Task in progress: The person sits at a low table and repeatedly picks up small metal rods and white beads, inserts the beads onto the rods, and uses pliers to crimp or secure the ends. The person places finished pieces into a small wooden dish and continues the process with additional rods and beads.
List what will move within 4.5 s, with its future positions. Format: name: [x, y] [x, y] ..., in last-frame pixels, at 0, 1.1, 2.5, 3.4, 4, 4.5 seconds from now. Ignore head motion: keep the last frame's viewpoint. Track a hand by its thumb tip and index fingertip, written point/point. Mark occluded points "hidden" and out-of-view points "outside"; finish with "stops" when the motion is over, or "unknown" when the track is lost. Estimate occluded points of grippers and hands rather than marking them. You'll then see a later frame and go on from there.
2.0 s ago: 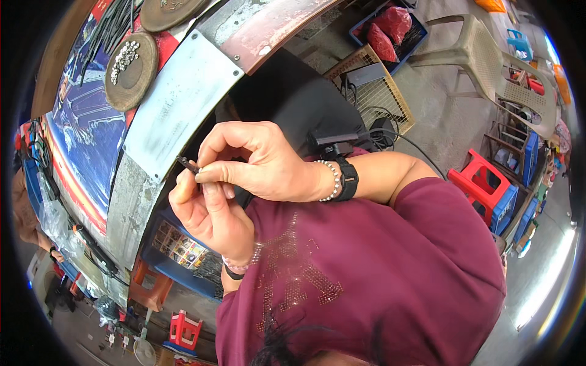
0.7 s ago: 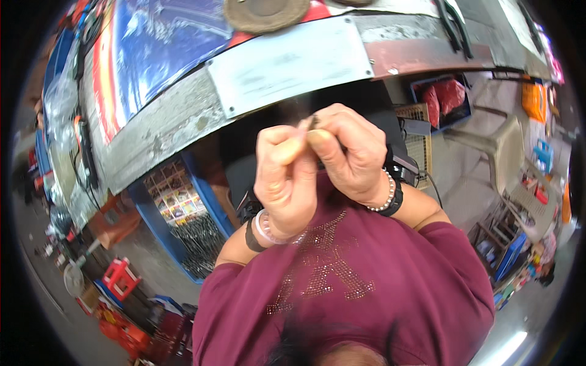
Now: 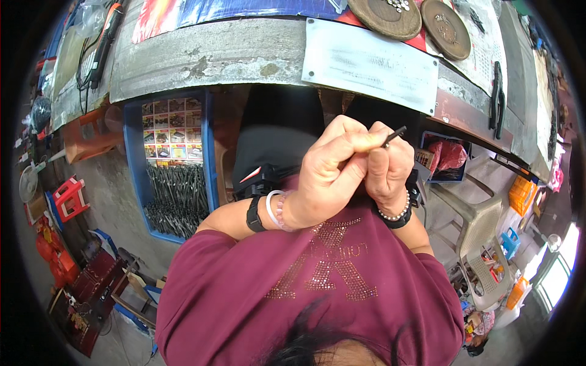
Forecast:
black rod with small metal fitting: [392, 137] [376, 141] [386, 94] [327, 96] [320, 102] [321, 107]
black-handled pliers: [497, 96] [497, 96] [500, 92] [377, 134] [362, 143] [359, 144]
left hand: [371, 156]/[388, 140] [359, 160]/[361, 150] [365, 107]/[372, 94] [317, 104]/[326, 104] [309, 106]/[315, 108] [310, 110]/[315, 113]
right hand: [369, 144]/[372, 148] [381, 125]/[413, 99] [495, 96]/[504, 102] [372, 177]/[376, 148] [368, 190]/[371, 150] [371, 189]/[366, 150]

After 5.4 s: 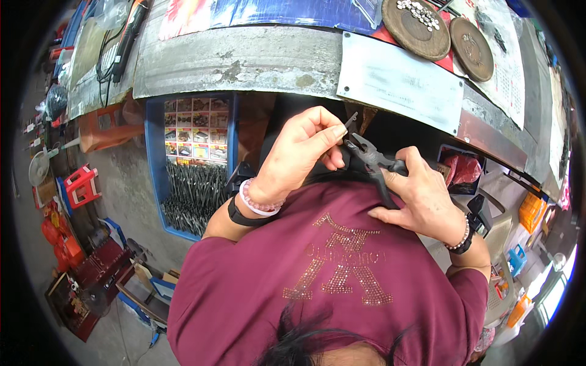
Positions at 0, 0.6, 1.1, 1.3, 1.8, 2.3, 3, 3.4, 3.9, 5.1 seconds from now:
black rod with small metal fitting: [348, 124] [349, 130] [339, 125] [341, 128] [341, 133] [337, 128] [340, 134] [340, 135] [350, 124] [370, 110]
black-handled pliers: [375, 163] [375, 163] [371, 163] [368, 164] [366, 166] [368, 172] [364, 168] [363, 171] [515, 118] [516, 111]
left hand: [342, 128]/[340, 133] [341, 133]/[339, 139] [332, 128]/[331, 133] [334, 132]/[333, 139] [335, 137]/[333, 143] [330, 133]/[329, 138] [333, 137]/[331, 143] [333, 137]/[331, 143] [340, 134]/[346, 124] [358, 135]/[360, 121]
right hand: [381, 215]/[383, 173] [384, 199]/[383, 172] [378, 212]/[378, 177] [377, 206]/[375, 173] [377, 202]/[377, 177] [370, 223]/[362, 191] [374, 201]/[374, 176] [371, 212]/[370, 190] [498, 134]/[505, 136] [360, 116]/[370, 126]

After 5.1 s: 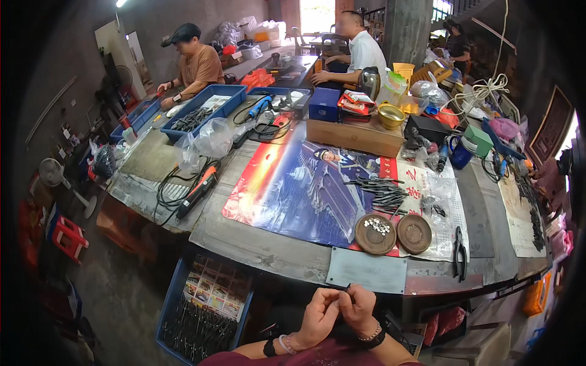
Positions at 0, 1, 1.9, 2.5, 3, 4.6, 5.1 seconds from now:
black rod with small metal fitting: [345, 288] [348, 290] [358, 295] [348, 295] stops
left hand: [337, 303]/[339, 295] [341, 305]/[342, 298] [346, 311]/[349, 305] [340, 308]/[342, 302] [339, 308]/[341, 302] [341, 308]/[343, 299] [338, 309]/[339, 303]
right hand: [339, 291]/[345, 297] [346, 292]/[346, 301] [353, 296]/[365, 290] [343, 300]/[347, 303] [342, 304]/[346, 304] [349, 296]/[349, 303] [341, 299]/[346, 304]

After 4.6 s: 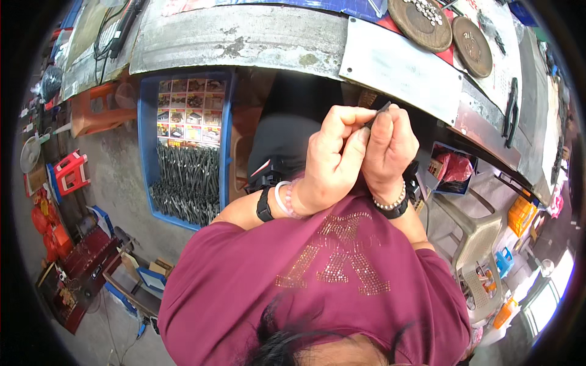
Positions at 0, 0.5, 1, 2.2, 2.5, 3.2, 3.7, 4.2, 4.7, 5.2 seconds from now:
black rod with small metal fitting: [380, 112] [377, 111] [372, 110] [246, 129] [181, 162] [219, 169] hidden hidden hidden hidden
left hand: [364, 129]/[369, 114] [361, 130]/[363, 120] [355, 131]/[356, 122] [244, 145]/[249, 138] [180, 165]/[179, 161] [221, 180]/[223, 172] [174, 175]/[172, 169] [184, 173]/[179, 166] [263, 152]/[266, 142] [347, 161]/[356, 153]
right hand: [379, 109]/[376, 121] [365, 113]/[373, 123] [358, 121]/[366, 121] [350, 118]/[343, 133] [362, 139]/[368, 143] [354, 138]/[359, 139] [326, 142]/[332, 139] [288, 140]/[292, 135] [431, 164]/[431, 162] [418, 181]/[418, 180]

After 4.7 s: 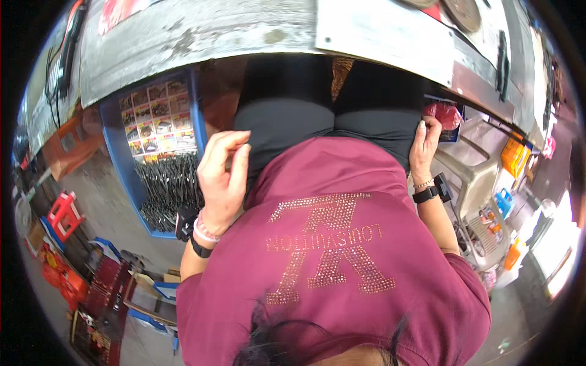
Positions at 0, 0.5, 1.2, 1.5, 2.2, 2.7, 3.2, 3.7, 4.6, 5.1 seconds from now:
left hand: [244, 148]/[245, 136] [337, 139]/[346, 129] [354, 123]/[363, 114] [352, 113]/[359, 102] [352, 117]/[359, 107] [359, 116]/[368, 104] [353, 111]/[361, 100] [361, 114]/[370, 106] [364, 124]/[372, 120] [364, 119]/[372, 115]
right hand: [423, 122]/[422, 119] [412, 141]/[410, 139] [408, 113]/[413, 115] [403, 113]/[410, 116] [397, 120]/[404, 128] [393, 117]/[398, 127] [383, 152]/[404, 131] [379, 145]/[404, 129] [394, 162]/[408, 139] [400, 139]/[406, 134]

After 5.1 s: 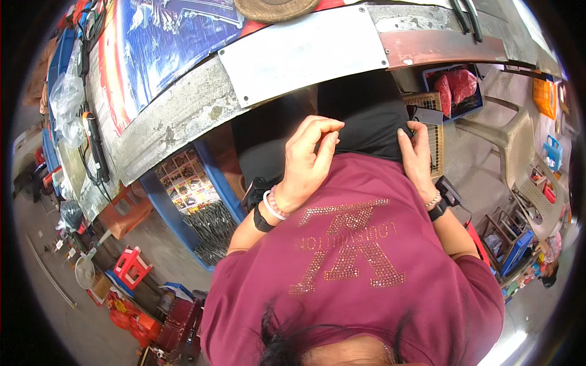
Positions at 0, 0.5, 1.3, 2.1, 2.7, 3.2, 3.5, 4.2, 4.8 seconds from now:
plain thin black rod: hidden hidden hidden outside outside outside [283, 54] [290, 110] [272, 140]
left hand: [332, 135]/[339, 128] [324, 130]/[329, 121] [249, 80]/[253, 64] outside outside outside [265, 85]/[262, 85] [271, 123]/[277, 107] [247, 125]/[257, 121]
right hand: [400, 132]/[407, 124] [406, 115]/[407, 114] [289, 135]/[289, 129] [293, 115]/[280, 103] [272, 139]/[270, 133] [280, 132]/[279, 126] [308, 143]/[305, 140] [307, 97]/[309, 106] [327, 104]/[323, 110]

